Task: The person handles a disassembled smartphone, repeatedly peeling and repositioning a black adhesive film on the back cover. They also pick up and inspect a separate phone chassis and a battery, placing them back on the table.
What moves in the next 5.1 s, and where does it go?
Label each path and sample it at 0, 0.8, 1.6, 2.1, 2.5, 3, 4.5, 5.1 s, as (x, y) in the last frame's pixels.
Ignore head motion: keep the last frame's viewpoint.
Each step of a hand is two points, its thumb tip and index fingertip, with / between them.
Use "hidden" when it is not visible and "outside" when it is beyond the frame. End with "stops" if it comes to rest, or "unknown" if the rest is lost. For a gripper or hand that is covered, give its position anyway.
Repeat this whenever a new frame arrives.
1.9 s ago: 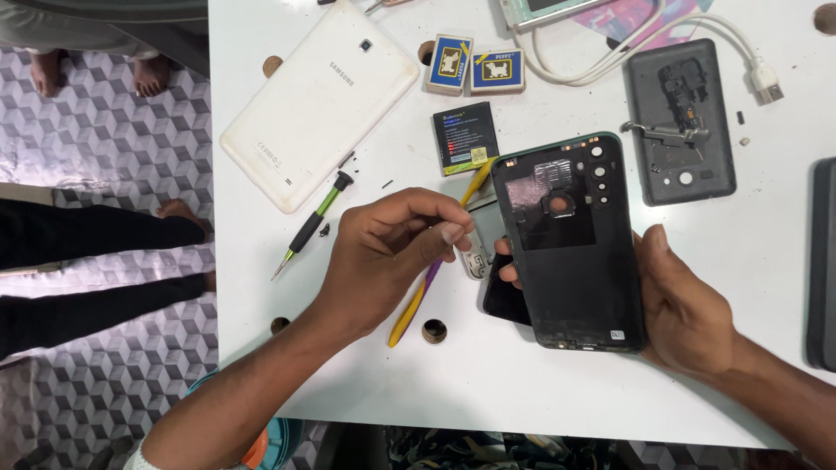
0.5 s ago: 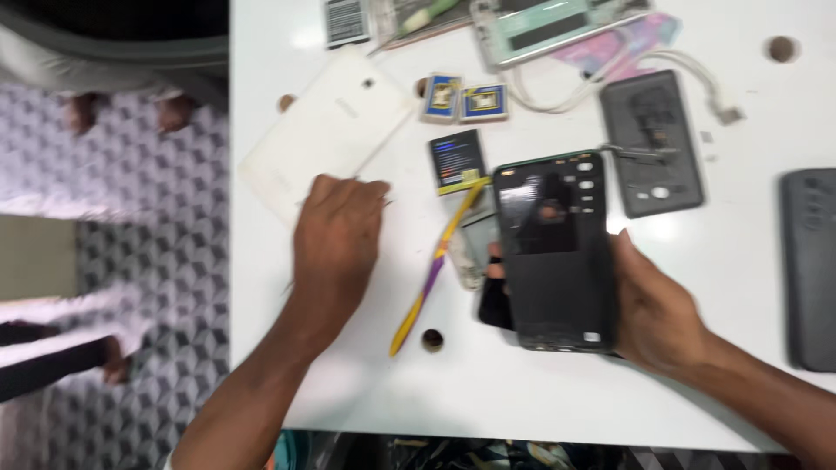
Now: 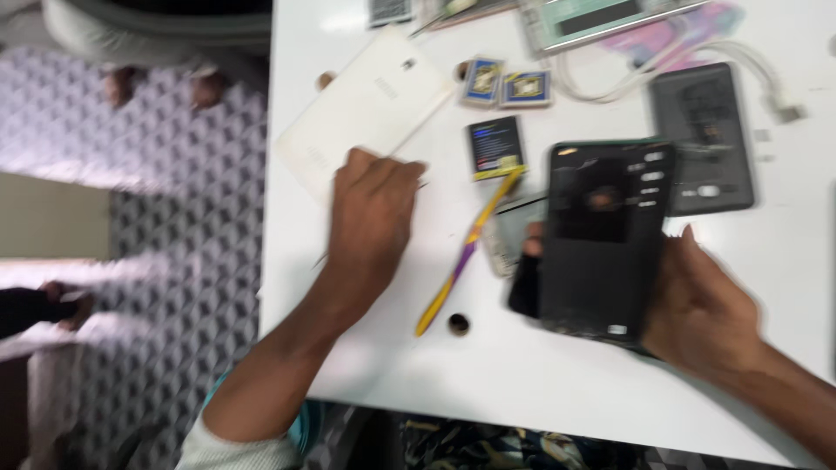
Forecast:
black phone back cover: (604, 242) (739, 176) (666, 211) (422, 69) (392, 54) (425, 77) (418, 61) (418, 61)
black smartphone with glossy screen: (526, 287) (526, 287) (526, 287) (526, 287) (608, 295) (613, 306) (606, 297) (609, 298)
tiny dark phone side button: (422, 184) (431, 190) (431, 190) (431, 190) (431, 190) (431, 190) (437, 174) hidden
left hand: (413, 186)/(422, 167) (401, 168)/(418, 149) (552, 295)/(559, 241) (367, 147)/(353, 118) (349, 130)/(340, 103) (361, 127)/(367, 109) (441, 185)/(431, 171) (431, 168)/(428, 159)
right hand: (686, 214)/(576, 203) outside/(703, 146) (751, 232)/(617, 184) (630, 280)/(653, 221) (616, 346)/(641, 229) (602, 353)/(634, 240) (614, 352)/(666, 271) (610, 346)/(658, 266)

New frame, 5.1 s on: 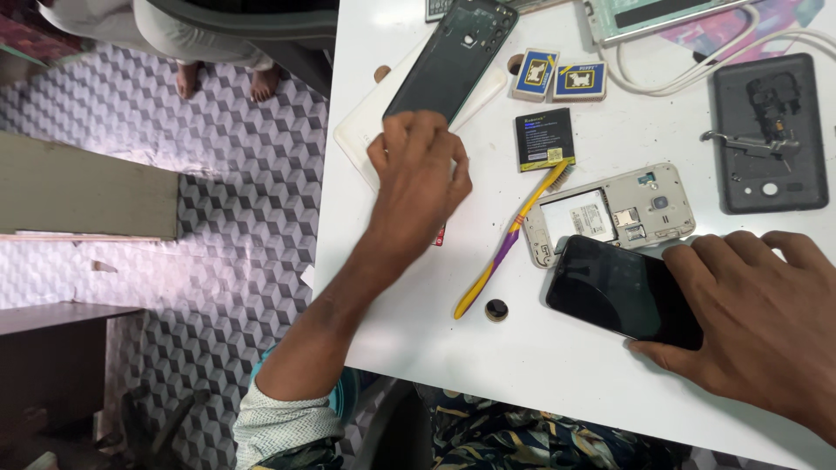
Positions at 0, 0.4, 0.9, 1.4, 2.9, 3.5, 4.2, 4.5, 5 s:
black phone back cover: (451, 63) (451, 63) (451, 63) (442, 82) (467, 106) (470, 122) (474, 142) (465, 148) (464, 139)
black smartphone with glossy screen: (632, 295) (646, 297) (656, 301) (642, 266) (437, 58) (441, 72) (446, 90) stops
left hand: (461, 168)/(458, 159) (424, 87)/(426, 82) (418, 88)/(402, 65) (442, 114)/(396, 88) (431, 83)/(424, 85) (477, 100)/(480, 99) (431, 100)/(427, 100) (421, 107)/(418, 111) (406, 99)/(420, 113)
right hand: (637, 351)/(691, 272) (641, 345)/(698, 276) (640, 348)/(697, 280) (648, 307)/(701, 233) (448, 72)/(521, 53) unknown

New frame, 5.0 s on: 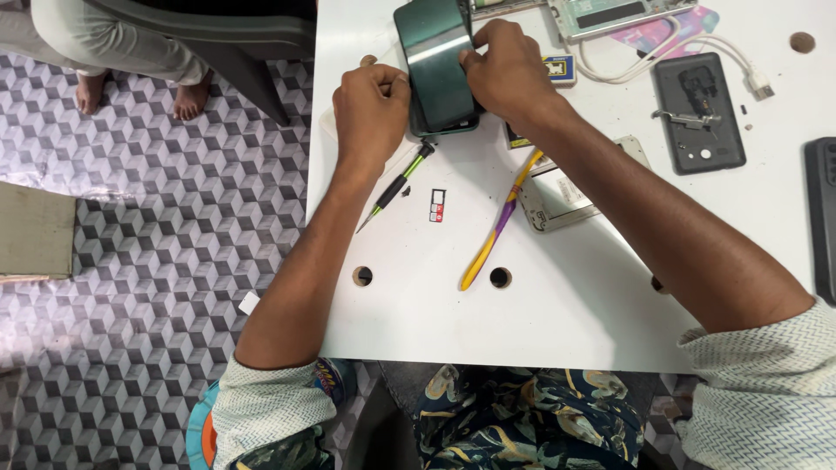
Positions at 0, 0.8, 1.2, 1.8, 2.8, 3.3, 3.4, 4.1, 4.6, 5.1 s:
black phone back cover: (445, 120) (508, 126) (695, 245) (763, 307) (764, 305) hidden hidden hidden hidden hidden
black smartphone with glossy screen: (438, 60) (514, 107) (711, 231) (778, 300) (777, 300) (791, 283) (791, 282) (793, 302) (801, 304) (801, 304)
yellow and purple toothbrush: (503, 218) (503, 218) (503, 218) (503, 218) (503, 218) (503, 218) (503, 218) (503, 218) (496, 226) (431, 199)
dark grey phone case with camera cutout: (823, 215) (823, 215) (823, 215) (823, 215) (771, 150) (814, 165) stops
left hand: (395, 77)/(407, 92) (418, 91)/(426, 92) (415, 82)/(423, 85) (778, 205)/outside (772, 105)/(822, 111) (685, 166)/(805, 155) (599, 201)/(684, 167) (499, 275)/(488, 233) (478, 252)/(481, 236) (418, 245)/(418, 222)
right hand: (464, 53)/(480, 43) (552, 101)/(543, 88) (749, 237)/(727, 210) (821, 320)/(796, 285) (816, 319)/(798, 292) (830, 301)/(830, 278) (829, 300)/(834, 277) (832, 338)/outside (775, 326)/(816, 311) (603, 285)/(635, 204)

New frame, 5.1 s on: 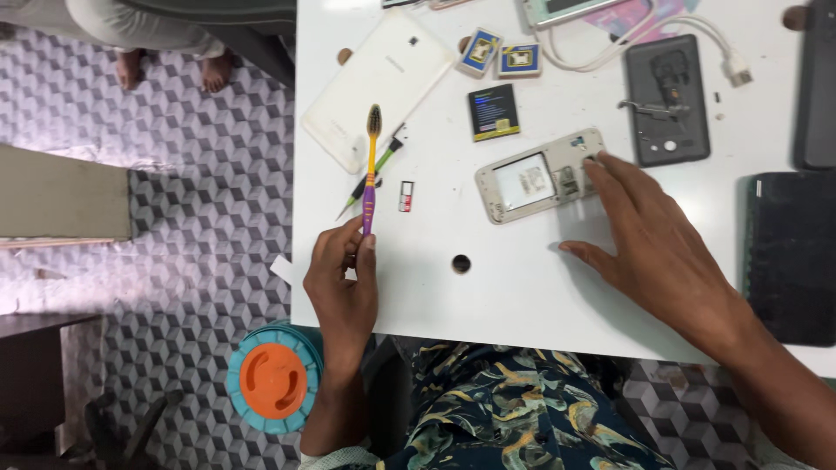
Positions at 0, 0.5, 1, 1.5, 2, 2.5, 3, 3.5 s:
yellow and purple toothbrush: (370, 193) (400, 202) (403, 103) (403, 79) (416, 74) stops
green and black screwdriver: (366, 181) (366, 181) (373, 177) (379, 173) (385, 169) (362, 160) (324, 123) (348, 196)
left hand: (371, 237)/(366, 215) (394, 233)/(388, 218) (397, 146)/(398, 133) (383, 139)/(399, 101) (385, 177)/(366, 173) (364, 170)/(353, 160) (357, 147)/(348, 127) (397, 187)/(388, 181)
right hand: (567, 254)/(595, 164) (566, 243)/(597, 161) (556, 244)/(576, 186) (556, 246)/(566, 194) (569, 234)/(584, 183) (623, 208)/(666, 163) (731, 279)/(791, 273) (717, 263)/(824, 248)

